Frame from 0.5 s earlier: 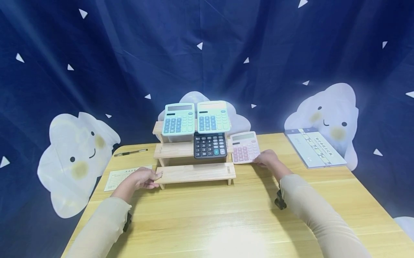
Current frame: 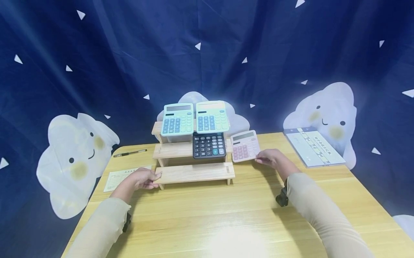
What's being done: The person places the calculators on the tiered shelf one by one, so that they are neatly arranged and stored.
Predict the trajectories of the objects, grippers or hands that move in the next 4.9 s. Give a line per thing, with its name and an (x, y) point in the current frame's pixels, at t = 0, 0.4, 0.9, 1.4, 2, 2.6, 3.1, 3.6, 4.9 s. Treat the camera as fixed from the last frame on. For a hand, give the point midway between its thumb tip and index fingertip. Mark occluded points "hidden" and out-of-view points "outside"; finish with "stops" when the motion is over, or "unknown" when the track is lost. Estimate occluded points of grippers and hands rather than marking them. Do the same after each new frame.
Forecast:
pink calculator: (245, 146) (254, 141) (260, 135) (259, 132) (241, 133) (202, 151) (181, 159) (175, 153) (174, 151)
right hand: (256, 158) (266, 154) (274, 148) (275, 145) (260, 147) (223, 161) (199, 168) (187, 166) (184, 163)

